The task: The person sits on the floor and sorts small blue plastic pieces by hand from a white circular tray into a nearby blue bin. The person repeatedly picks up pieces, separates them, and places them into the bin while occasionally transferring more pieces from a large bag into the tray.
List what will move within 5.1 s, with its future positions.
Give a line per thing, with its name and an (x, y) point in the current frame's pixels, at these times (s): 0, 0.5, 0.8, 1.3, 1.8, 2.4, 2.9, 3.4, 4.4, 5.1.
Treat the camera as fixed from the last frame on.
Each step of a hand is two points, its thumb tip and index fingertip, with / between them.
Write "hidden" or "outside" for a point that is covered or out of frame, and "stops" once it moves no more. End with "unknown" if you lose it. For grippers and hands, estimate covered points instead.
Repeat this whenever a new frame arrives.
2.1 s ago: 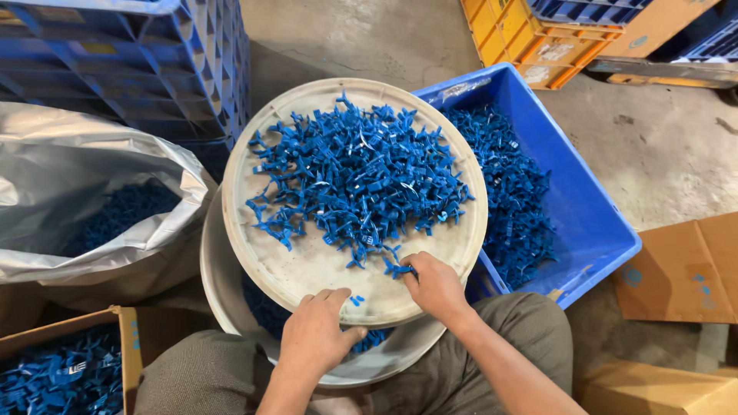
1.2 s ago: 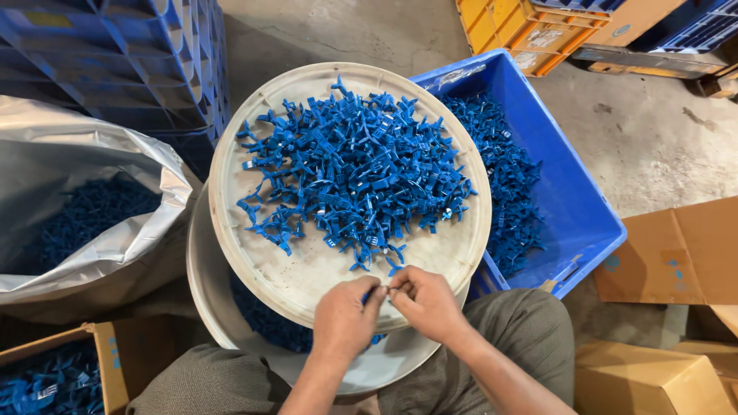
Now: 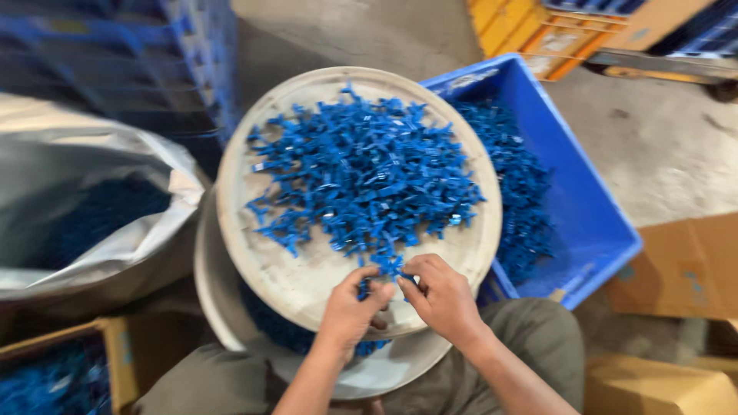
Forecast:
handful of blue plastic pieces: (364, 287) (349, 281) (339, 277) (343, 284) (344, 297) hidden hidden (346, 280) (350, 261) (366, 269)
blue plastic clip: hidden hidden hidden (398, 276) (384, 288) (375, 312) hidden hidden hidden hidden
left hand: (390, 288)/(384, 275) (360, 274)/(360, 277) (354, 270)/(357, 261) (363, 274)/(366, 267) (371, 291)/(366, 277) (367, 328)/(376, 321) (347, 267)/(346, 259) (353, 254)/(359, 252) (371, 257)/(367, 260) (390, 267)/(380, 270)
right hand: (403, 284)/(407, 273) (411, 289)/(416, 281) (422, 272)/(432, 254) (410, 285)/(412, 274) (390, 295)/(393, 277) (384, 318)/(387, 304) (392, 271)/(401, 257) (403, 282)/(401, 267) (396, 299)/(386, 286) (413, 261)/(408, 262)

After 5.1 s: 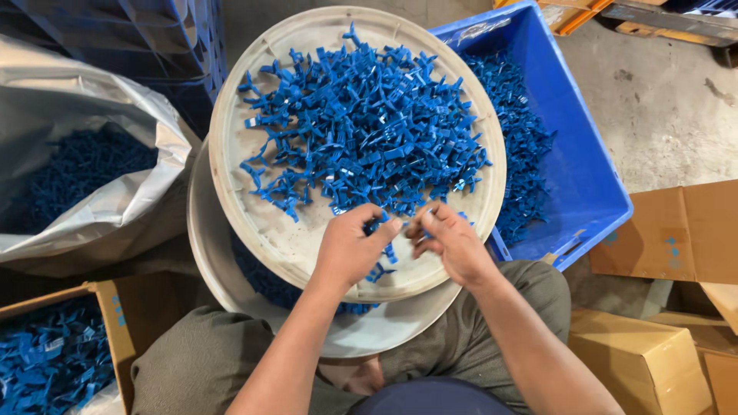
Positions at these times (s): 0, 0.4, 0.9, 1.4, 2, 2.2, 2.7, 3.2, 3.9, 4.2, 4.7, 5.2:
handful of blue plastic pieces: (371, 227) (358, 221) (341, 212) (362, 220) (358, 219) (357, 218) (354, 217) (356, 221) (358, 225) (356, 233) (340, 225) (323, 216)
left hand: (397, 226)/(386, 228) (392, 228)/(374, 242) (358, 203)/(350, 203) (393, 222)/(381, 229) (393, 218)/(385, 227) (365, 192)/(362, 217) (380, 213)/(375, 214) (402, 235)/(390, 243) (364, 202)/(366, 208) (369, 210)/(366, 199) (390, 220)/(382, 217) (322, 181)/(318, 173)
right hand: (419, 219)/(414, 220) (408, 251)/(419, 237) (395, 235)/(405, 224) (409, 235)/(415, 236) (392, 236)/(394, 233) (431, 236)/(437, 226) (421, 249)/(428, 241) (416, 233)/(416, 213) (433, 226)/(443, 222) (409, 228)/(407, 212) (395, 240)/(404, 236) (365, 273)/(365, 243)

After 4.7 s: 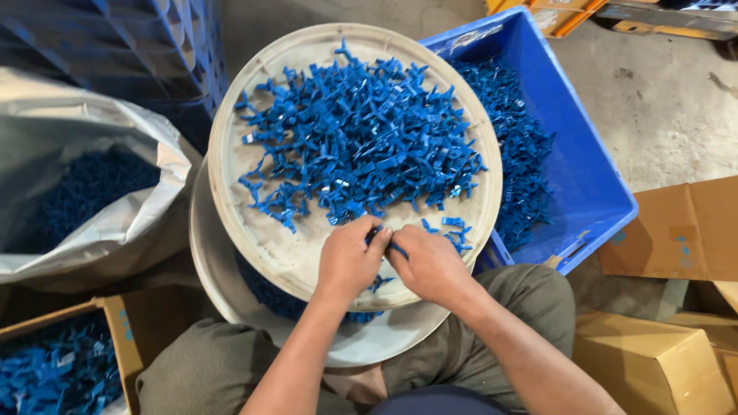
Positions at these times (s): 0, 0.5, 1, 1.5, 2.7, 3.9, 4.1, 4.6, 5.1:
handful of blue plastic pieces: (336, 240) (320, 233) (302, 232) (326, 229) hidden hidden hidden (371, 263) (350, 230)
blue plastic clip: hidden hidden hidden hidden (385, 225) (386, 227) (392, 232) (395, 225) (375, 242)
left hand: (385, 234)/(378, 232) (318, 199)/(314, 192) (300, 199)/(292, 201) (344, 208)/(336, 214) (382, 226)/(376, 237) (390, 240)/(383, 244) (395, 247)/(387, 254) (386, 236)/(384, 244) (370, 221)/(365, 230)
right hand: (391, 253)/(399, 249) (363, 287)/(362, 258) (408, 261)/(410, 246) (401, 254)/(391, 240) (396, 233)/(392, 225) (401, 231)/(390, 235) (398, 225)/(393, 239) (407, 210)/(400, 225) (420, 223)/(408, 219)

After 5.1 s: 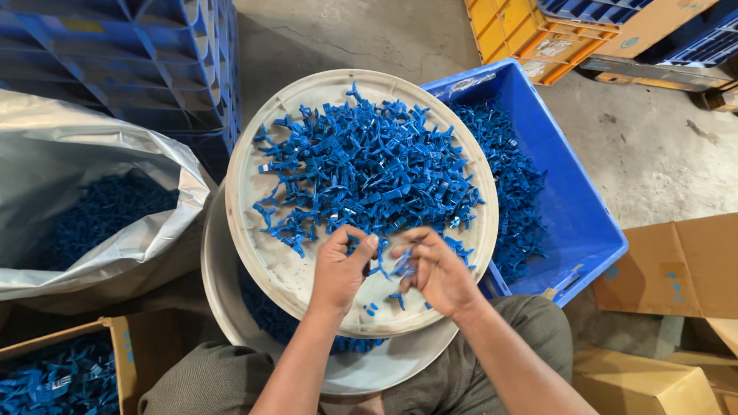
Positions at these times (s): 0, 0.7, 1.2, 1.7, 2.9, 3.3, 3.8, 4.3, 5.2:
handful of blue plastic pieces: (355, 248) (322, 249) (348, 287) (370, 320) (351, 288) (349, 290) (337, 284) (321, 282) (329, 283)
left hand: (374, 239)/(370, 248) (317, 222)/(319, 213) (356, 251)/(353, 258) (375, 288)/(372, 293) (370, 286)/(365, 286) (359, 267)/(359, 277) (334, 259)/(332, 266) (319, 250)/(315, 263) (340, 257)/(334, 264)
right hand: (423, 242)/(412, 237) (393, 265)/(399, 242) (389, 267)/(391, 262) (381, 294)/(379, 287) (386, 275)/(371, 268) (378, 271)/(373, 260) (415, 284)/(417, 266) (401, 301)/(403, 290) (383, 273)/(388, 261)

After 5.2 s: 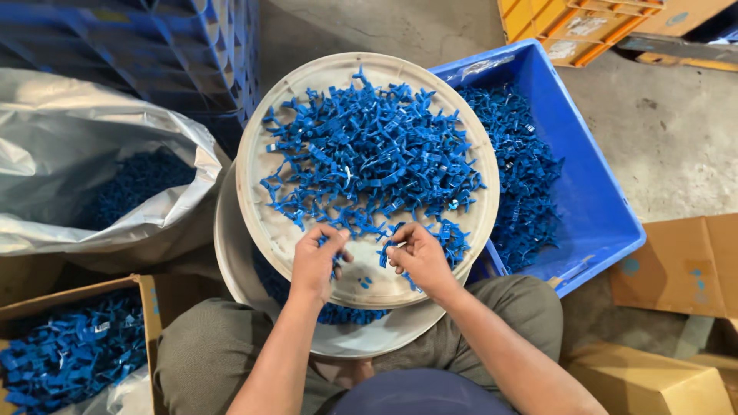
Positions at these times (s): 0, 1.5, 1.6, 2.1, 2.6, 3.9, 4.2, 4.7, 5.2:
handful of blue plastic pieces: (333, 256) (347, 287) (320, 281) (106, 187) hidden hidden hidden hidden hidden
left hand: (346, 233)/(341, 240) (361, 266)/(359, 273) (317, 246)/(318, 253) (42, 124)/outside (290, 54)/outside (316, 269)/(308, 262) (321, 276)/(311, 269) (346, 281)/(339, 270) (289, 249)/(289, 244)
right hand: (387, 252)/(392, 241) (419, 217)/(419, 218) (438, 228)/(439, 225) (446, 260)/(447, 250) (437, 249)/(440, 242) (370, 215)/(368, 193) (373, 206)/(371, 187) (389, 203)/(386, 188) (472, 233)/(470, 219)

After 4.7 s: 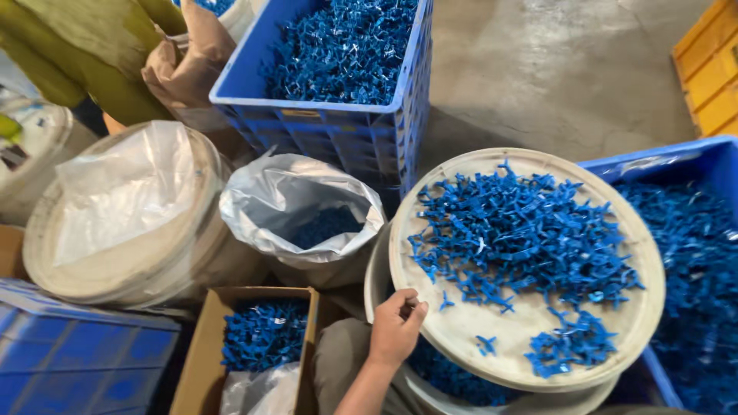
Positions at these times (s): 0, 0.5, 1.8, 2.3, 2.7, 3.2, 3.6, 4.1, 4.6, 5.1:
blue plastic clip: hidden hidden hidden (458, 293) (448, 289) (444, 297) (446, 308) (402, 287) hidden hidden
blue plastic clip: hidden hidden hidden hidden hidden hidden hidden hidden (449, 292) (413, 285)
left hand: (425, 306)/(420, 297) (385, 271)/(385, 270) (423, 294)/(430, 291) (431, 300)/(433, 292) (424, 290)/(427, 286) (435, 298)/(432, 290) (434, 296)/(435, 313) (413, 288)/(415, 281) (448, 315)/(437, 300) (417, 292)/(421, 294)
right hand: (468, 246)/(468, 235) (546, 284)/(546, 272) (474, 307)/(487, 293) (457, 303)/(466, 292) (463, 299)/(457, 290) (449, 297)/(452, 290) (453, 306)/(449, 304) (430, 273)/(425, 255) (450, 283)/(451, 279) (454, 290)/(459, 278)

